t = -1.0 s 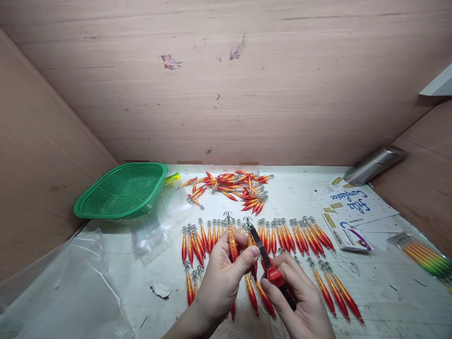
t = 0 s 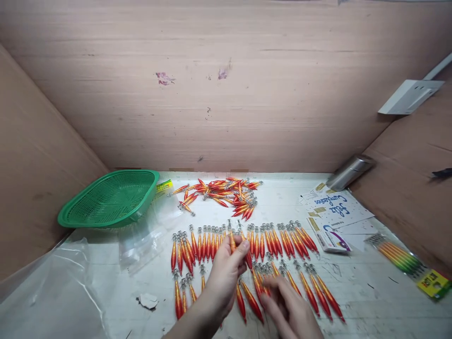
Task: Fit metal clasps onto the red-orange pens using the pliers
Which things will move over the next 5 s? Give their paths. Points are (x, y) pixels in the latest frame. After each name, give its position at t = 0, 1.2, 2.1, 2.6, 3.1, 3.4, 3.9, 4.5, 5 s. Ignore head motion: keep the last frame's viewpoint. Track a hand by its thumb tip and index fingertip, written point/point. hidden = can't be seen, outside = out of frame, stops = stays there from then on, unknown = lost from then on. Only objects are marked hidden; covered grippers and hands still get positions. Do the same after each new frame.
red-orange pen-shaped lure: (232, 243) (214, 204) (221, 209) stops
red-orange pen-shaped lure: (245, 249) (272, 207) (276, 206) stops
red-orange pen-shaped lure: hidden hidden hidden hidden hidden (184, 194) (229, 220) (243, 229) (240, 231)
red-orange pen-shaped lure: hidden hidden hidden hidden hidden hidden (229, 229) (248, 237) (254, 244)
left hand: (252, 239)/(240, 246) (219, 209)/(214, 205) (220, 200)/(218, 195) (211, 206)/(206, 201) (198, 198)/(194, 193) (189, 185)/(186, 184) (233, 220)/(226, 223) (240, 236)/(232, 237) (239, 234)/(243, 239)
right hand: (261, 294)/(259, 294) (267, 207)/(270, 205) (250, 220)/(249, 215) (255, 213)/(255, 209) (261, 196)/(258, 198) (286, 203)/(284, 206) (235, 231)/(233, 231) (247, 240)/(252, 236) (260, 235)/(259, 230)

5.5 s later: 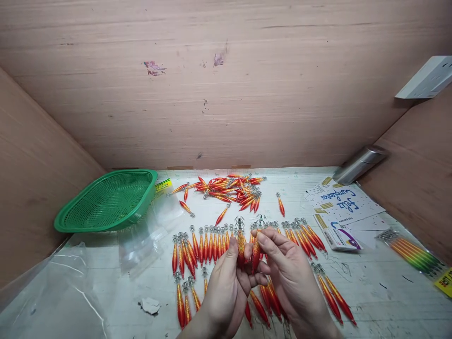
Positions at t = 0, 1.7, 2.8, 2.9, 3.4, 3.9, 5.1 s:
red and black pliers: hidden (277, 278) (256, 270) (257, 270) (256, 270) (256, 272) hidden
red-orange pen-shaped lure: (241, 243) (238, 242) (233, 239) (232, 239) (230, 239) (232, 240) (253, 242)
red-orange pen-shaped lure: (256, 250) (245, 241) (240, 240) (240, 240) (238, 242) (238, 242) (260, 247)
left hand: (234, 237)/(250, 259) (234, 239)/(245, 257) (232, 241)/(243, 258) (232, 241)/(241, 260) (232, 244)/(244, 256) (231, 243)/(245, 255) (250, 237)/(264, 249)
right hand: (257, 235)/(252, 234) (280, 294)/(269, 287) (261, 285)/(254, 284) (262, 285)/(253, 285) (261, 288)/(251, 284) (260, 288)/(251, 286) (281, 288)/(270, 278)

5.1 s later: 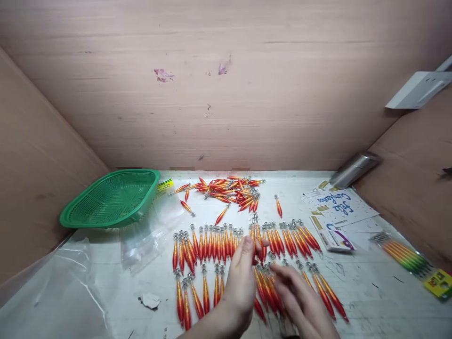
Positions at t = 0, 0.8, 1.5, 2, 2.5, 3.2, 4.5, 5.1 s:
red-orange pen-shaped lure: (252, 239) (205, 212) hidden hidden hidden hidden hidden hidden
red-orange pen-shaped lure: (258, 242) (236, 227) (221, 215) stops
red-orange pen-shaped lure: (186, 207) (186, 207) (183, 208) (196, 201) (216, 204) (235, 223) (232, 223) (198, 207)
red-orange pen-shaped lure: hidden hidden (256, 206) (267, 209) stops
red-orange pen-shaped lure: hidden hidden hidden (254, 181) (265, 170) (261, 210) (252, 227) (294, 201)
left hand: (249, 234)/(262, 246) (212, 202)/(207, 200) (190, 203)/(183, 201) (199, 199)/(196, 200) (220, 215)/(210, 219) (236, 233)/(241, 227) (241, 238)/(241, 230) (203, 209)/(201, 208)
right hand: (277, 283)/(268, 274) (235, 229)/(238, 226) (253, 208)/(256, 207) (251, 185)/(253, 181) (258, 170)/(260, 167) (271, 230)/(263, 232) (263, 241)/(263, 270) (289, 204)/(293, 204)

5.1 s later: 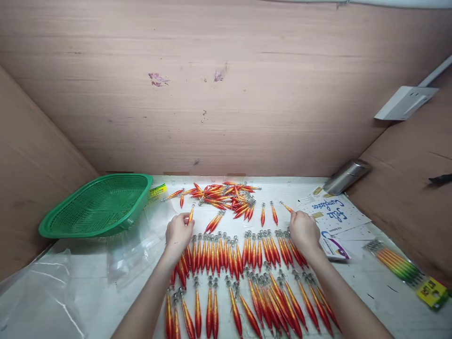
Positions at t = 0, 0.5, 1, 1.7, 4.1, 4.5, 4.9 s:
red-orange pen-shaped lure: (290, 210) (285, 213) (280, 216) stops
red-orange pen-shaped lure: hidden hidden hidden (220, 210) (220, 256) stops
red-orange pen-shaped lure: hidden hidden hidden (246, 211) (237, 262) stops
left hand: (197, 217)/(194, 216) (214, 205)/(212, 201) (233, 196)/(232, 191) (223, 203)/(226, 199) (239, 260)/(234, 258) stops
right hand: (285, 211)/(288, 212) (258, 200)/(260, 196) unknown

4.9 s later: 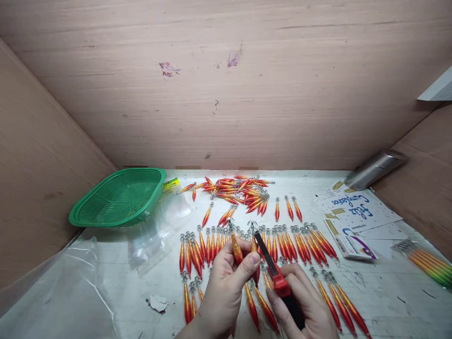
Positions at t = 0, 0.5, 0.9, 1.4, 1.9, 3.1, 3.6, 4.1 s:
left hand: (256, 253)/(249, 253) (255, 248)/(249, 249) (257, 246)/(251, 247) (259, 250)/(251, 250) (256, 248)/(247, 248) (259, 250)/(250, 248) (258, 244)/(252, 261) (257, 245)/(263, 260)

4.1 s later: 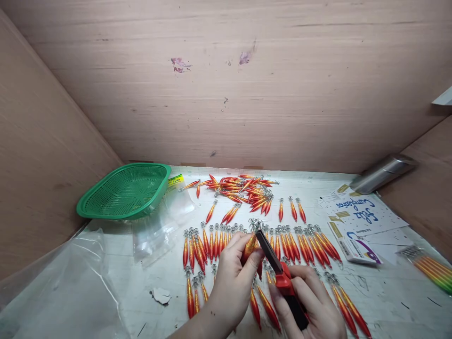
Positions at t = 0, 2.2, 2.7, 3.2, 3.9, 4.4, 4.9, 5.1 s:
red and black pliers: (282, 280) (300, 279) hidden hidden hidden hidden hidden hidden
red-orange pen-shaped lure: (250, 246) (249, 249) (250, 253) (263, 260) (213, 216) stops
red-orange pen-shaped lure: (259, 261) (262, 264) (262, 274) (273, 270) (310, 211) hidden hidden hidden
red-orange pen-shaped lure: hidden hidden hidden hidden hidden hidden (262, 178) (276, 173)
left hand: (264, 243)/(269, 258) (261, 270)/(276, 244) (255, 282)/(292, 263) (275, 276)/(282, 255) (225, 211)/(219, 210) (237, 193)/(235, 186) (236, 181)/(233, 176) (236, 174)/(234, 175)
right hand: (276, 289)/(276, 292) (291, 292)/(282, 288) unknown

